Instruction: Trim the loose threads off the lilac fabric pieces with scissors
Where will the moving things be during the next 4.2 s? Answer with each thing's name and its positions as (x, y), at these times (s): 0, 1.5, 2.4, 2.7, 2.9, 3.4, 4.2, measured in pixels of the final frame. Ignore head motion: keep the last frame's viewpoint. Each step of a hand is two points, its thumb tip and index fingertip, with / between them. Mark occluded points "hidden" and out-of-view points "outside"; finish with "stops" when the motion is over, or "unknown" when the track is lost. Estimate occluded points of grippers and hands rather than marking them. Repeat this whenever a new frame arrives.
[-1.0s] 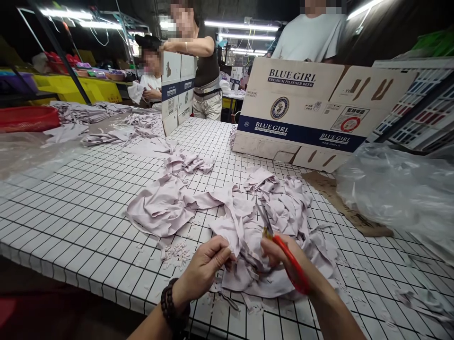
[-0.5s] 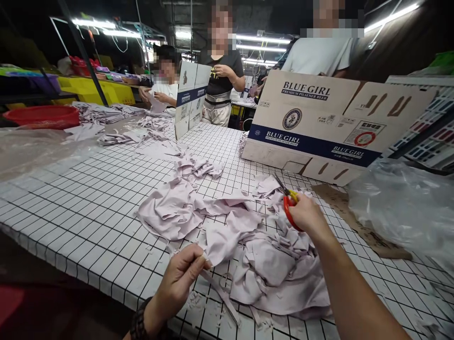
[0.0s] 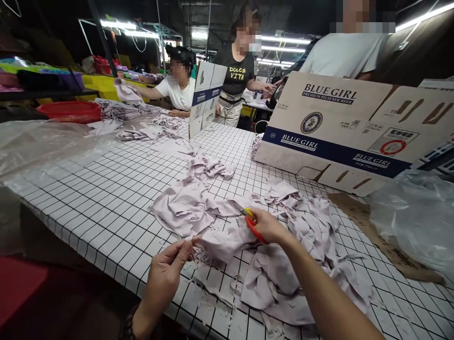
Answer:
red and yellow scissors: (251, 220) (242, 226) (245, 220) (232, 216) (240, 219) (259, 237) (245, 245)
lilac fabric piece: (223, 241) (223, 237) (220, 218) (219, 214) (221, 211) (223, 220) (222, 225)
left hand: (193, 245)/(198, 241) (213, 224)/(213, 222) (219, 191)/(213, 192) (215, 213)/(213, 219) (226, 218)/(228, 225) (232, 241)/(234, 245) (233, 248)/(237, 259)
right hand: (248, 226)/(251, 223) (243, 241)/(247, 231) (237, 227)/(241, 221) (232, 224)/(233, 220) (234, 227)/(237, 225) (240, 243)/(244, 235) (234, 243)/(233, 235)

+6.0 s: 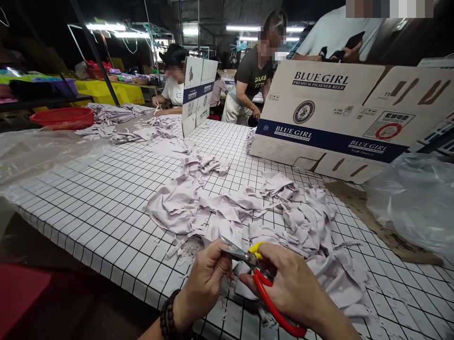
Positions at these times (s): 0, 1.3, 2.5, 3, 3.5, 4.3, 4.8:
red and yellow scissors: (259, 269) (257, 270) (302, 253) (263, 204) (272, 228) (253, 241) (266, 263)
lilac fabric piece: (220, 231) (220, 231) (200, 202) (163, 213) stops
lilac fabric piece: (233, 205) (233, 205) (233, 205) (248, 199) (244, 206) (229, 219) (233, 222)
left hand: (229, 253)/(235, 265) (229, 255)/(234, 270) (181, 155)/(184, 160) (238, 199)/(231, 202) (249, 220)/(254, 227) (231, 241)/(239, 259) (235, 243)/(240, 258)
right hand: (244, 274)/(267, 275) (238, 276)/(265, 278) (280, 245)/(296, 255) (262, 205)/(261, 209) (253, 225)/(264, 231) (236, 245)/(246, 243) (255, 279)/(273, 273)

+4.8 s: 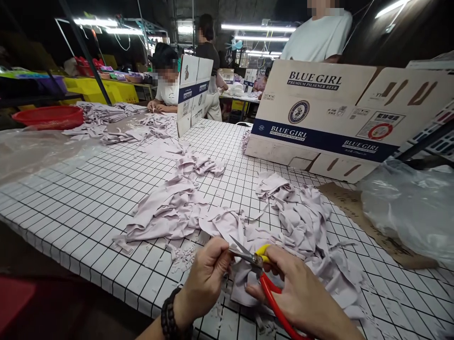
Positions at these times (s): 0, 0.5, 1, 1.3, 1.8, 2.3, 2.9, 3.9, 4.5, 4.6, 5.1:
red and yellow scissors: (262, 269) (259, 271) (260, 275) (258, 273) (241, 210) (256, 210) (262, 274) (263, 250) (253, 257) (268, 263) (259, 276)
lilac fabric piece: (227, 229) (226, 230) (224, 233) (224, 232) (217, 238) (214, 236) (213, 245) (209, 245) (206, 241) (206, 239) (202, 241)
left hand: (230, 250)/(235, 265) (231, 254)/(233, 272) (231, 256)/(234, 273) (229, 256)/(235, 269) (225, 271)/(232, 287) (197, 237)/(199, 239) (241, 265)/(240, 274) (228, 256)/(235, 259) (226, 258)/(235, 267) (226, 257)/(235, 267) (229, 262)/(233, 278)
right hand: (251, 286)/(270, 279) (244, 280)/(267, 279) (247, 279)/(274, 285) (243, 280)/(277, 287) (237, 219)/(237, 215) (248, 212)/(254, 213) (247, 275)/(258, 282) (244, 249)/(254, 250) (232, 262)/(244, 259) (245, 271)/(259, 267) (247, 283)/(264, 282)

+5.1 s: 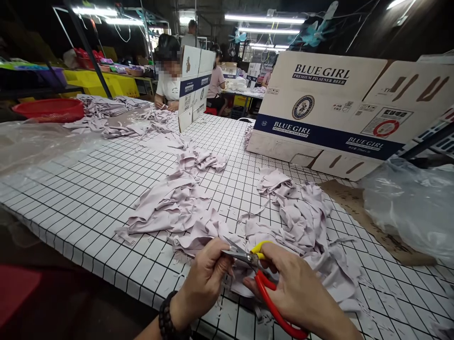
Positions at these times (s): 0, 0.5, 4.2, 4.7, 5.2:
lilac fabric piece: (274, 180) (274, 180) (279, 170) (298, 176) (265, 194)
left hand: (230, 254)/(234, 270) (230, 253)/(234, 271) (264, 190)/(261, 183) (268, 189)/(265, 190) (224, 192)/(218, 194)

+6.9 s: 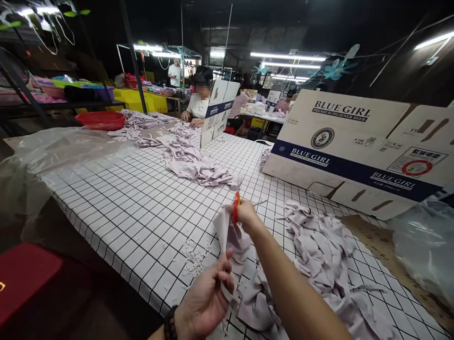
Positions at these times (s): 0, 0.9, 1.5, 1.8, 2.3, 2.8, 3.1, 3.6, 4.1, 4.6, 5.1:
red and yellow scissors: (236, 205) (265, 258) (275, 289) (264, 294) (262, 290) (262, 293) (261, 293) (280, 267) (248, 208) (247, 213) (258, 207)
lilac fabric piece: (231, 236) (232, 238) (234, 238) (234, 236) (233, 237) (232, 239) (232, 238) (230, 244) (226, 234) (217, 230) (209, 231)
left hand: (225, 260)/(230, 252) (239, 264)/(244, 275) (240, 262)/(245, 276) (244, 265)/(242, 283) (242, 267)/(240, 287) (241, 269)/(241, 285) (241, 269)/(242, 284) (234, 267)/(235, 283) (210, 238)/(208, 250) (209, 241)/(205, 233) (227, 230)/(244, 242)
right hand: (230, 194)/(232, 192) (242, 260)/(253, 260) (259, 297)/(273, 296) (253, 304)/(270, 302) (251, 301)/(267, 299) (251, 297)/(271, 307) (252, 294)/(274, 309) (258, 268)/(273, 274) (239, 211)/(242, 210) (241, 215)/(244, 214) (237, 207)/(247, 211)

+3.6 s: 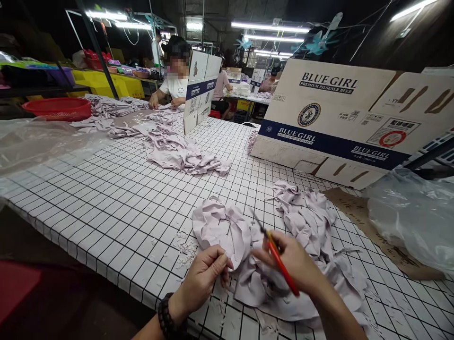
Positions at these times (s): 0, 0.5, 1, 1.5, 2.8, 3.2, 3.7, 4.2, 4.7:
red and yellow scissors: (272, 246) (238, 193) (237, 198) (248, 191) (238, 235) (247, 240) (254, 258) (253, 261) (252, 263)
lilac fabric piece: (221, 232) (217, 222) (208, 219) (199, 222) (199, 224) (199, 225) (198, 227) stops
left hand: (227, 255)/(230, 269) (200, 230)/(200, 241) (199, 232)/(196, 224) (218, 217)/(236, 227) (228, 238)/(233, 249) (225, 237)/(232, 249) (230, 242)/(234, 256) stops
right hand: (252, 251)/(266, 255) (229, 197)/(232, 195) (231, 200)/(234, 199) (226, 194)/(237, 197) (224, 236)/(226, 232) (230, 243)/(236, 238) (241, 272)/(262, 267) (239, 273)/(262, 269) (239, 266)/(263, 271)

